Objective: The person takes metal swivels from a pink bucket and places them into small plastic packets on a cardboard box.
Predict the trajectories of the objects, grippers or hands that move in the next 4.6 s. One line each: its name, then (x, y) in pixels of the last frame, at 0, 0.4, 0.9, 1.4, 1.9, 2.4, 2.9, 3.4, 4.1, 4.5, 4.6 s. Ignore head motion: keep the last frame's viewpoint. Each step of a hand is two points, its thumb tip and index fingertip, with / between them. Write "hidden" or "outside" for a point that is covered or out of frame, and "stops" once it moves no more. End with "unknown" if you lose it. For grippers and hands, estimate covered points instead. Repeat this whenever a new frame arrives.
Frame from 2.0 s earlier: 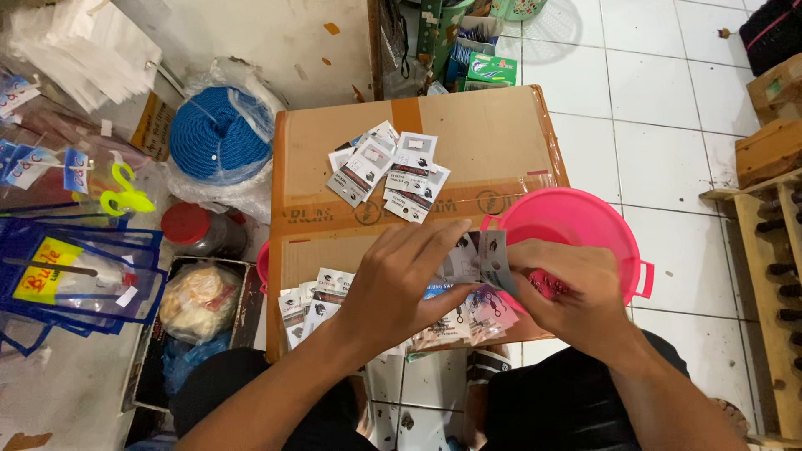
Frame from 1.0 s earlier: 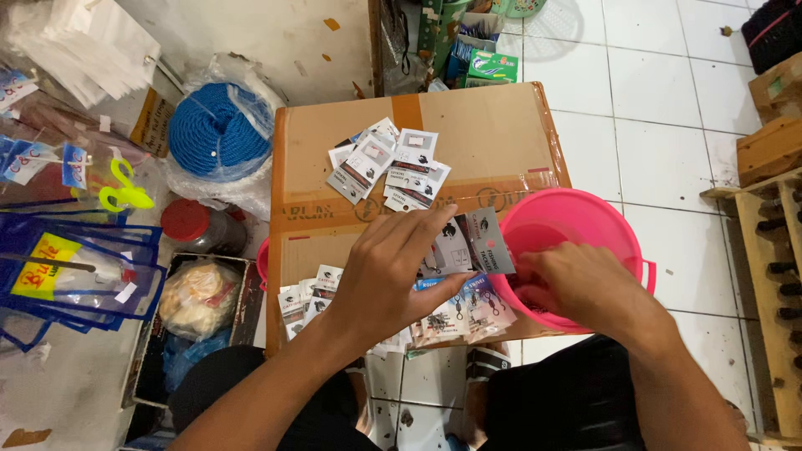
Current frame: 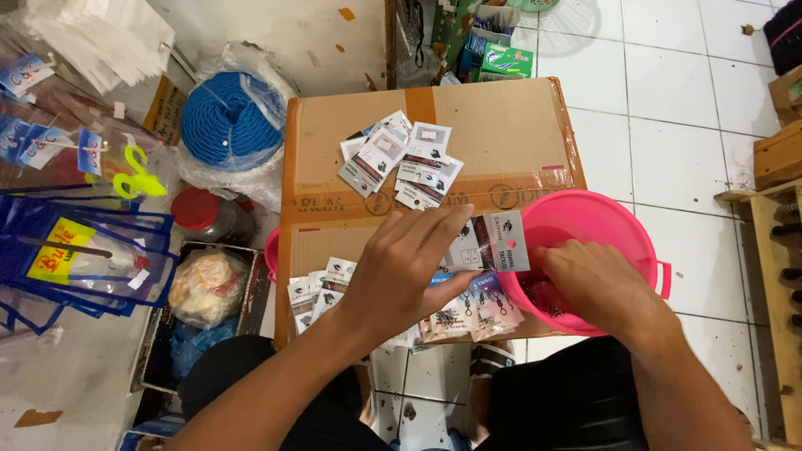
small grey-and-white fishing tackle packet: (479, 244) (476, 246) (470, 237) (481, 245) (491, 260) (502, 273) (494, 265) (512, 293) (499, 274) (497, 264) (497, 263)
left hand: (478, 273)/(471, 209) (475, 273)/(466, 210) (465, 262)/(467, 199) (474, 275)/(481, 208) (490, 283)/(482, 222) (495, 301)/(501, 233) (487, 281)/(493, 229) (507, 313)/(509, 247) (495, 296)/(496, 231) (491, 289)/(493, 222) (489, 288)/(492, 222)
right hand: (548, 282)/(557, 289) (540, 277)/(532, 268) (535, 289)/(538, 280) (540, 278)/(530, 255) (529, 268)/(518, 261) (543, 264)/(516, 246) (531, 268)/(518, 250) (527, 289)/(526, 283) (542, 269)/(550, 270) (558, 294)/(574, 283) (554, 294)/(569, 284)

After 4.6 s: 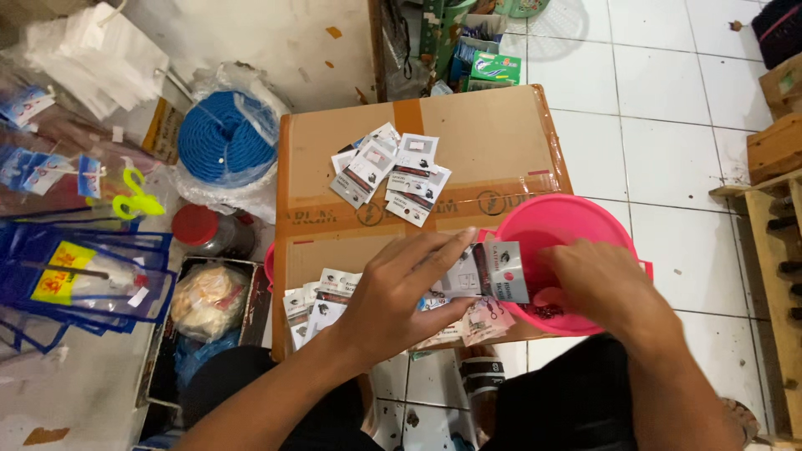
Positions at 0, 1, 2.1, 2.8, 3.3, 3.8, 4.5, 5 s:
left hand: (473, 295)/(470, 233) (480, 294)/(480, 235) (474, 293)/(474, 232) (457, 294)/(463, 233) (461, 302)/(457, 237) (461, 304)/(470, 239) (478, 307)/(485, 244) (489, 311)/(492, 249)
right hand: (543, 298)/(558, 288) (521, 269)/(529, 271) (521, 243)/(520, 241) (520, 246)/(521, 239) (508, 254)/(506, 247) (518, 249)/(507, 245) (525, 276)/(510, 267) (526, 270)/(525, 284)

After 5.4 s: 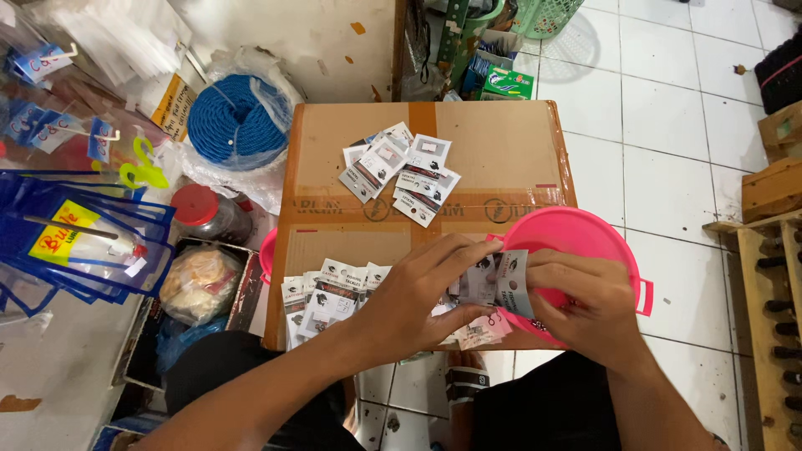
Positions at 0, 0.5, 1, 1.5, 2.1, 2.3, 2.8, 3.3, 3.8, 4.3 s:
left hand: (491, 310)/(500, 243) (484, 297)/(489, 231) (486, 303)/(491, 236) (482, 305)/(490, 236) (482, 305)/(490, 237) (484, 306)/(492, 238) (482, 311)/(492, 245) (474, 317)/(486, 243) (475, 319)/(490, 249) (476, 321)/(492, 252)
right hand: (525, 279)/(522, 284) (526, 292)/(525, 282) (544, 311)/(552, 305) (533, 287)/(534, 284) (552, 248)/(543, 249) (531, 256)/(522, 250) (505, 284)/(507, 262) (530, 270)/(515, 266) (532, 280)/(528, 277) (525, 285)/(513, 286)

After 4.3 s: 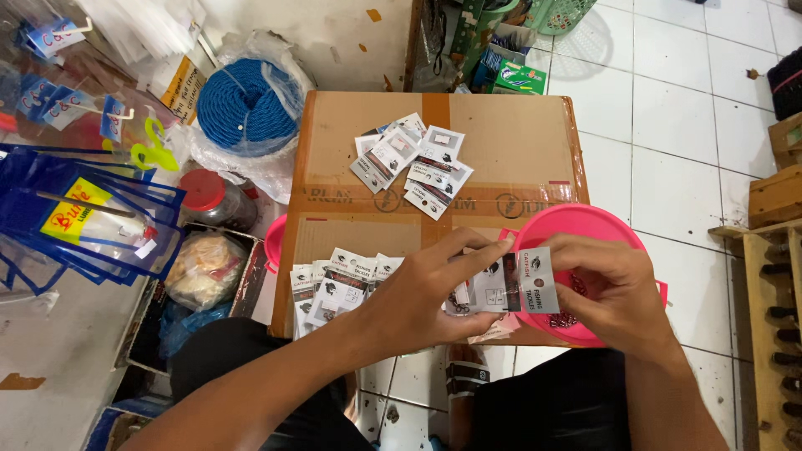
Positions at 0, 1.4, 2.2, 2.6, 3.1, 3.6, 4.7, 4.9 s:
left hand: (491, 315)/(511, 246) (488, 305)/(505, 240) (489, 307)/(505, 238) (495, 310)/(516, 242) (495, 314)/(516, 249) (498, 317)/(515, 250) (503, 323)/(505, 263) (508, 331)/(515, 272)
right hand: (542, 281)/(530, 281) (521, 305)/(539, 301) (540, 292)/(572, 295) (544, 279)/(537, 283) (547, 279)/(551, 285) (556, 280)/(548, 292) (548, 308)/(561, 299) (550, 315)/(554, 312)

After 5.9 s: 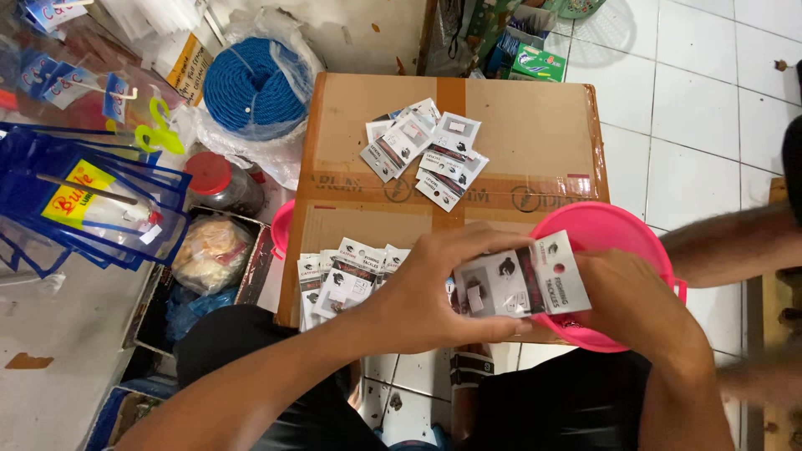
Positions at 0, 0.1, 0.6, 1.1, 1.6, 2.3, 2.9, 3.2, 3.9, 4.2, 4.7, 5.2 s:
small grey-and-white fishing tackle packet: (520, 281) (520, 282) (515, 281) (518, 285) (520, 292) (521, 287) (516, 269) (525, 268) (524, 275) (535, 279) (514, 284) (450, 246)
left hand: (521, 329)/(537, 242) (523, 327)/(537, 235) (517, 319)/(532, 238) (519, 322)/(544, 240) (530, 336)/(548, 243) (523, 315)/(545, 255) (517, 294)/(527, 235) (523, 309)/(522, 219) (510, 283)/(522, 251) (516, 287)/(517, 279) (509, 288)/(512, 278) (448, 234)/(478, 217)
right hand: (541, 312)/(555, 286) (530, 323)/(552, 284) (534, 310)/(562, 283) (571, 275)/(552, 279) (572, 272)/(556, 257) (548, 287)/(543, 279) (539, 283)/(558, 270) (559, 261)/(575, 265) (567, 263)/(580, 260) (538, 285)/(552, 262) (518, 291)/(526, 285) (540, 269)/(545, 249)

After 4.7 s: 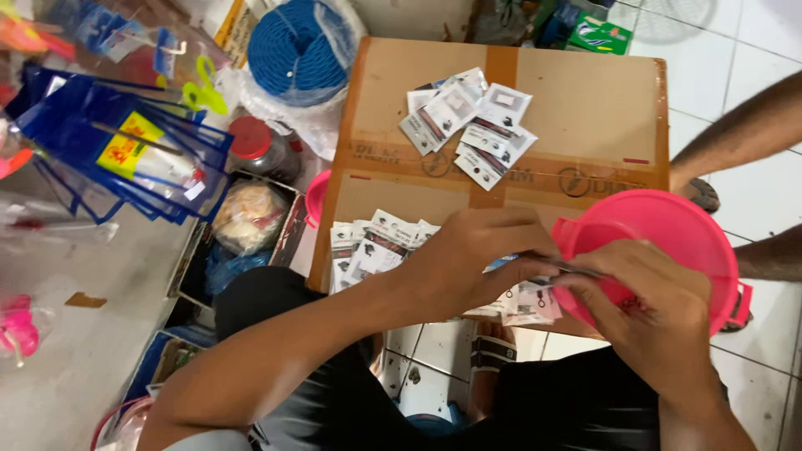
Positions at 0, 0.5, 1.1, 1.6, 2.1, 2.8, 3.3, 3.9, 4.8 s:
small grey-and-white fishing tackle packet: (558, 267) (491, 222) (415, 266) (415, 266) (415, 266) hidden hidden hidden hidden
small grey-and-white fishing tackle packet: (444, 115) (444, 115) (444, 115) (441, 115) (469, 113) (536, 298) (540, 325) (550, 302) (563, 274)
left hand: (552, 270)/(556, 261) (489, 210)/(524, 193) (408, 251)/(424, 219) (440, 136)/(406, 114) (455, 127)/(440, 119) (539, 234)/(563, 256) (561, 311)/(562, 290) (559, 271)/(538, 280) (534, 274)/(557, 262)
right hand: (559, 276)/(569, 270) (585, 255)/(594, 234) (609, 243)/(632, 212) (607, 240)/(621, 218) (611, 244)/(627, 218) (573, 295)/(570, 281) (556, 295)/(566, 273) (553, 298)/(562, 266) (587, 271)/(592, 273)

